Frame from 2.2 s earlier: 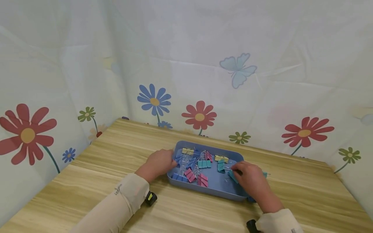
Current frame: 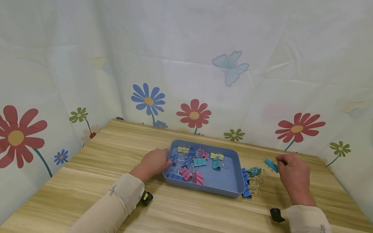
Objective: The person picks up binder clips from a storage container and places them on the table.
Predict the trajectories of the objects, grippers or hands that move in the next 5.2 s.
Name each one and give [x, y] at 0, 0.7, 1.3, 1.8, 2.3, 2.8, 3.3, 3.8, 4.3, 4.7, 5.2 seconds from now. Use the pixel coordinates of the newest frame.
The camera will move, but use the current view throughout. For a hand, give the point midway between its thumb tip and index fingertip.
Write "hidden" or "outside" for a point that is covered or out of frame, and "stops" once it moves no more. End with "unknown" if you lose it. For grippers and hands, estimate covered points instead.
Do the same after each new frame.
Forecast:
teal binder clip: [272, 165] [269, 174] [269, 174] [268, 174] [267, 174] [269, 176] stops
right hand: [277, 157] [272, 168] [272, 173] [271, 173] [269, 172] [264, 162] [253, 159] [244, 158] [233, 158] [226, 158] [223, 160]

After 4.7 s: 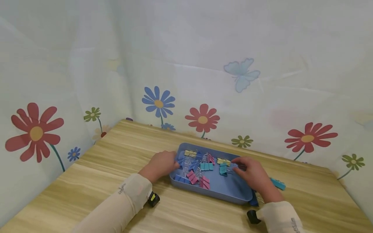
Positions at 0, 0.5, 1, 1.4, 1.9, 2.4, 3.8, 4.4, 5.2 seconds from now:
teal binder clip: [223, 170] [224, 172] [225, 173] [226, 167] [236, 163] [249, 165] [273, 194] [272, 201] [271, 199]
right hand: [234, 163] [231, 166] [230, 166] [232, 163] [243, 160] [257, 161] [282, 188] [279, 192] [278, 192]

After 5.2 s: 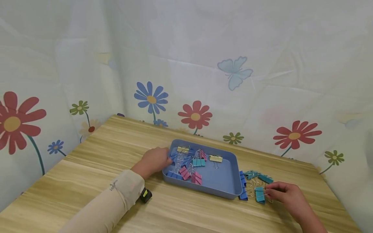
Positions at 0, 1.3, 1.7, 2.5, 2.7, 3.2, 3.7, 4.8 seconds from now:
right hand: [266, 187] [259, 172] [252, 170] [231, 168] [227, 167] [219, 167] [211, 168] [193, 171]

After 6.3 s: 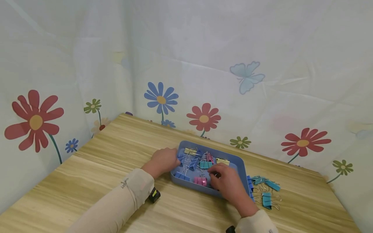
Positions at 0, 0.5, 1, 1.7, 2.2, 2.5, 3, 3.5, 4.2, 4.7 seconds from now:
pink binder clip: [212, 181] [218, 182] [232, 177] [261, 171] [281, 178] [291, 187] [287, 199] [284, 199] stops
right hand: [211, 171] [218, 169] [234, 167] [262, 165] [283, 171] [292, 180] [288, 192] [286, 197] stops

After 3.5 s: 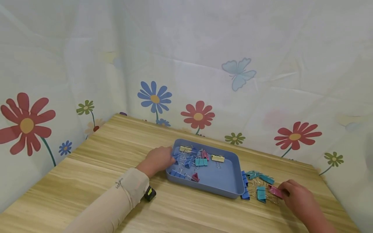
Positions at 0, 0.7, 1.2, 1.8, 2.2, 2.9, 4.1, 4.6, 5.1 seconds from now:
right hand: [280, 190] [281, 192] [279, 191] [274, 187] [265, 181] [254, 175] [244, 168] [239, 167] [235, 167]

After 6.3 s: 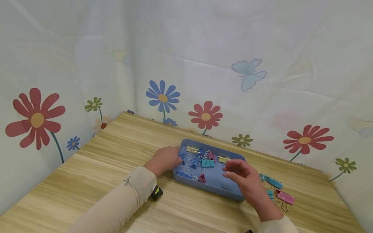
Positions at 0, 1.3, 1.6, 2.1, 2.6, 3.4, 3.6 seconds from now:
right hand: [228, 166] [206, 165] [206, 165] [203, 164] [201, 166] [206, 169] [209, 172]

